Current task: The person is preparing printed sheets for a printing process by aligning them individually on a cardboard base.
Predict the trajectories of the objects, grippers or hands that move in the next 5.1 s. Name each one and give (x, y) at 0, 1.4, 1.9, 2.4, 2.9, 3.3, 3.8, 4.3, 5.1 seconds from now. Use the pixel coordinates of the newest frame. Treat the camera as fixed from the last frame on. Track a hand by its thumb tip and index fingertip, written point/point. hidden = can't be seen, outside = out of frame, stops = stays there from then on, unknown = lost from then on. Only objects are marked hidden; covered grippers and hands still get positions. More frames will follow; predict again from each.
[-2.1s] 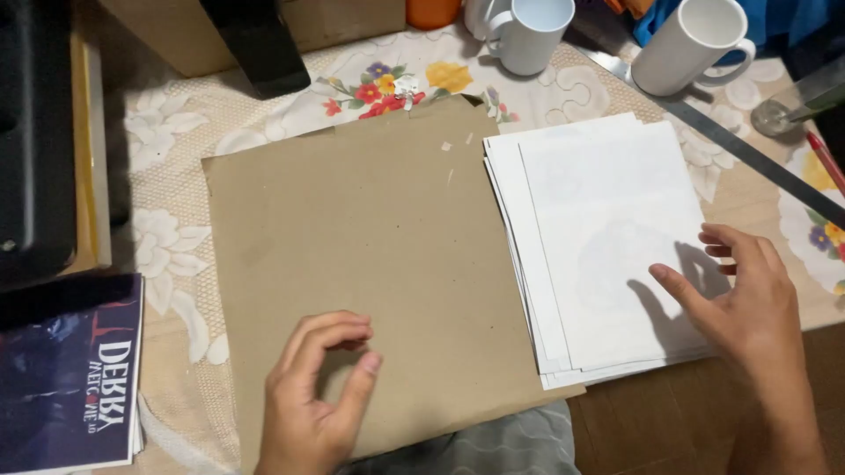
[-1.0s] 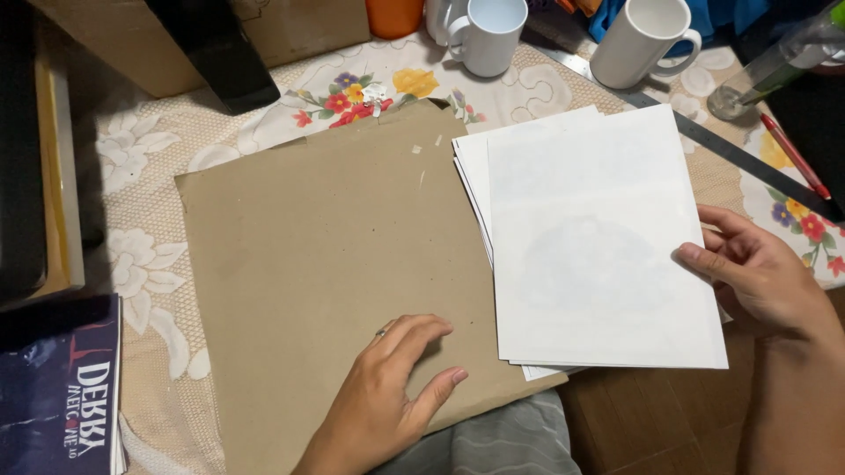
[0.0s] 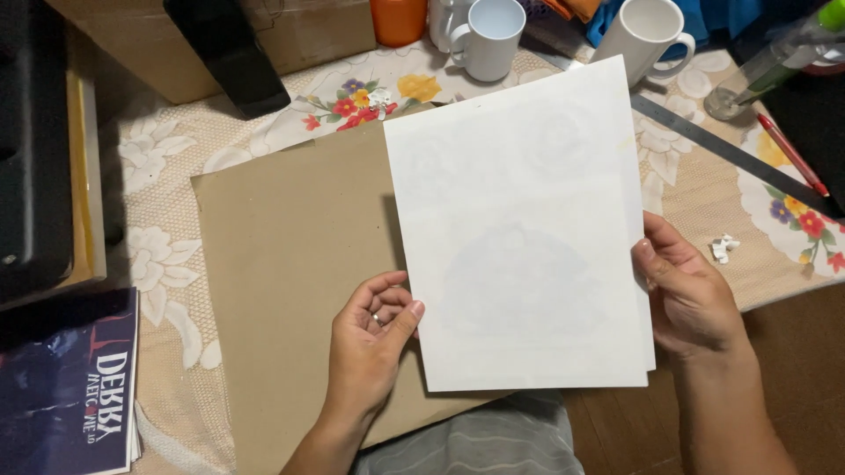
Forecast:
white sheet with faint printed design: (519, 235) (363, 263) (373, 273) (380, 269) stops
white sheet with yellow watermarks: (647, 310) (621, 223) stops
left hand: (418, 306)/(408, 278) (291, 331)/(285, 304) (282, 319)/(262, 292) (323, 186)/(319, 180) (332, 181)/(329, 173) (326, 179)/(320, 183) (325, 177)/(318, 189) (327, 180)/(315, 183) (326, 180)/(322, 184)
right hand: (639, 251)/(624, 213) (456, 290)/(456, 238) (454, 290)/(447, 256) (360, 358)/(359, 298) (360, 351)/(357, 297) stops

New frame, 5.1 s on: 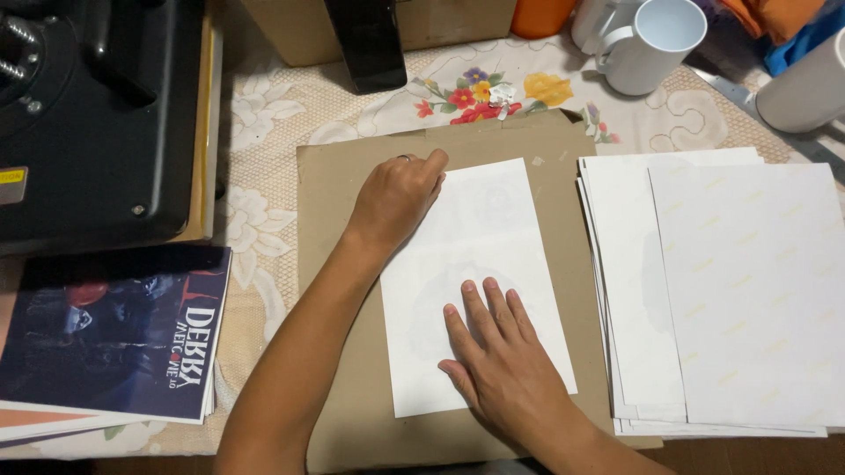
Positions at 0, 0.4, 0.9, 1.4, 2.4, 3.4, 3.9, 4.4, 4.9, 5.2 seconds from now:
left hand: (431, 173)/(428, 178) (436, 175)/(425, 167) (435, 177)/(432, 174) (430, 166)/(423, 162) (412, 181)/(424, 189) (421, 173)/(431, 182) (416, 171)/(429, 179) (412, 167)/(426, 174) (434, 159)/(436, 161) (412, 136)/(408, 135)

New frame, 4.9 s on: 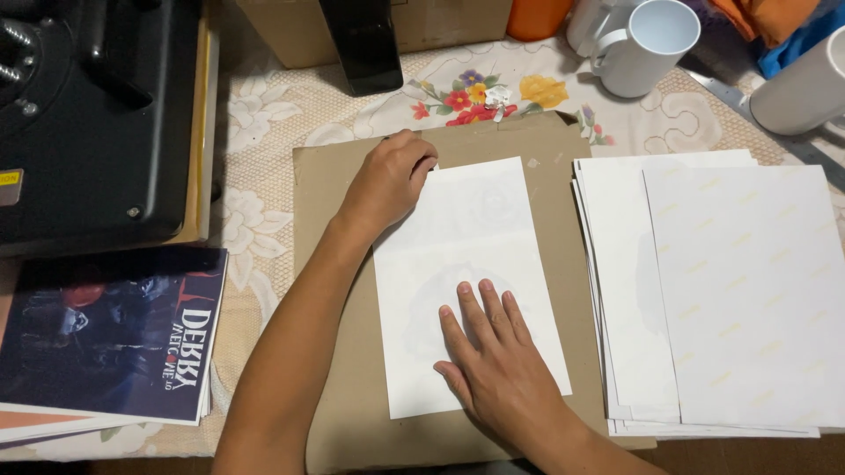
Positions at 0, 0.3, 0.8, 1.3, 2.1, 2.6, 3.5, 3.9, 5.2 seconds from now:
white sheet with faint printed design: (467, 278) (467, 280) (465, 281) (468, 288) (434, 218) (461, 278) (453, 286) stops
left hand: (431, 160)/(433, 163) (408, 137)/(405, 137) (400, 246)/(381, 188) (402, 239)/(378, 187) (301, 232)/(282, 198) (363, 345)/(337, 362) (415, 209)/(414, 211) (412, 206)/(412, 217) (419, 202)/(416, 212)
right hand: (437, 365)/(442, 312) (437, 366)/(443, 313) (449, 358)/(463, 293) (553, 346)/(594, 267) (606, 251)/(606, 200) (554, 199)/(552, 181) (445, 286)/(441, 252) (451, 283)/(439, 252) (453, 284)/(433, 252)

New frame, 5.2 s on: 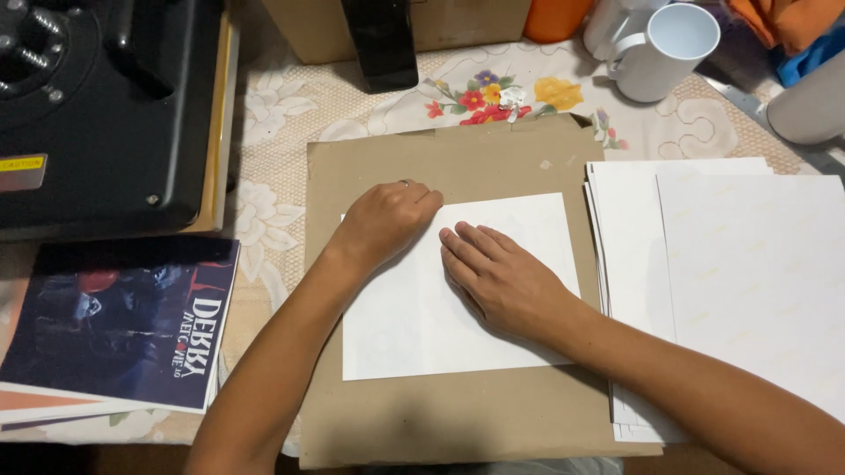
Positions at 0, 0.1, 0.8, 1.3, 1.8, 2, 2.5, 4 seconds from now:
left hand: (427, 201)/(423, 210) (423, 201)/(424, 209) (421, 210)/(419, 221) (426, 204)/(423, 216) (413, 215)/(422, 222) (419, 212)/(427, 219) (430, 209)/(434, 214) (440, 202)/(435, 212)

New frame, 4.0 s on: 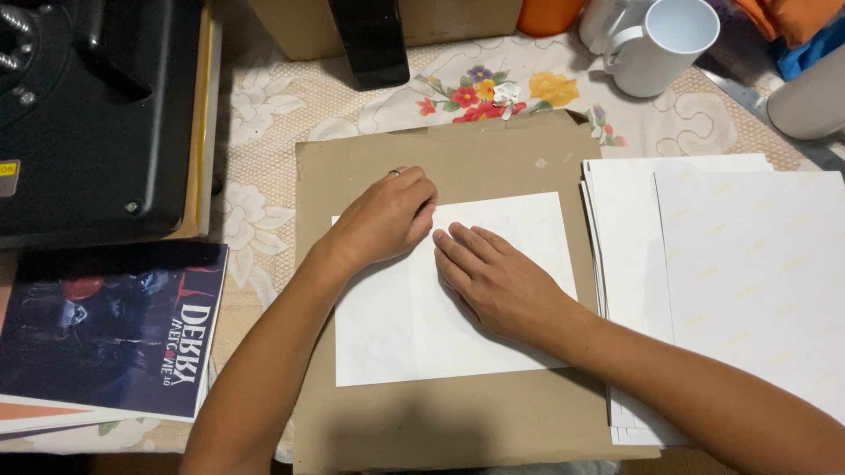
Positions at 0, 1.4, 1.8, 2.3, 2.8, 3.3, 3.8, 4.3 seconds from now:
white sheet with faint printed design: (452, 286) (452, 287) (451, 287) (451, 287) (455, 286) (457, 231) (460, 262) (463, 310)
left hand: (434, 201)/(429, 211) (422, 191)/(422, 203) (421, 193)/(428, 203) (421, 237)/(411, 206) (420, 196)/(421, 204) (380, 155)/(373, 162) (348, 253)/(357, 239) (347, 276)/(355, 262)
right hand: (456, 287)/(434, 255) (456, 287)/(434, 255) (455, 286)/(434, 255) (450, 283)/(432, 250) (574, 254)/(574, 205) (594, 275)/(584, 229) (551, 240)/(549, 219) (522, 277)/(526, 237)

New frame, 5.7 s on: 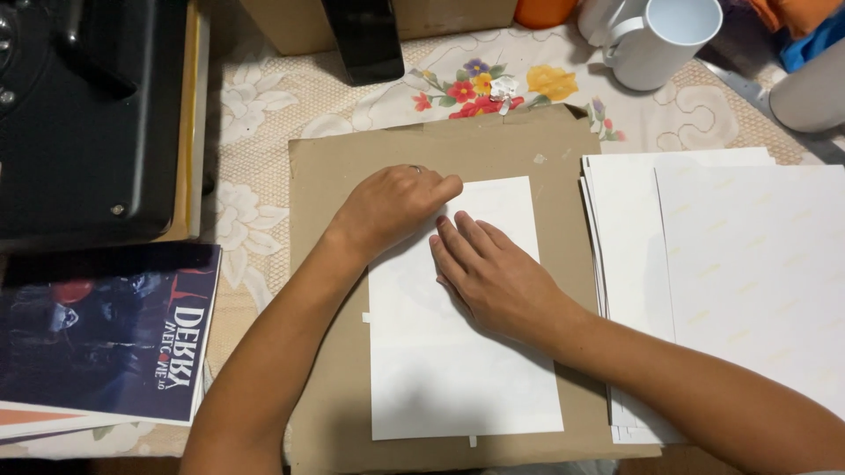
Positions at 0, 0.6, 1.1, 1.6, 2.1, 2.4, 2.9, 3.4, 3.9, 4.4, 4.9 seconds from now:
left hand: (432, 192)/(454, 187) (429, 185)/(439, 183) (431, 189)/(445, 193) (427, 187)/(446, 186) (431, 193)/(450, 189) (433, 181)/(447, 182) (434, 192)/(458, 178) (435, 182)/(446, 174) (431, 185)/(437, 196) (442, 187)/(439, 189) (443, 179)/(440, 188)

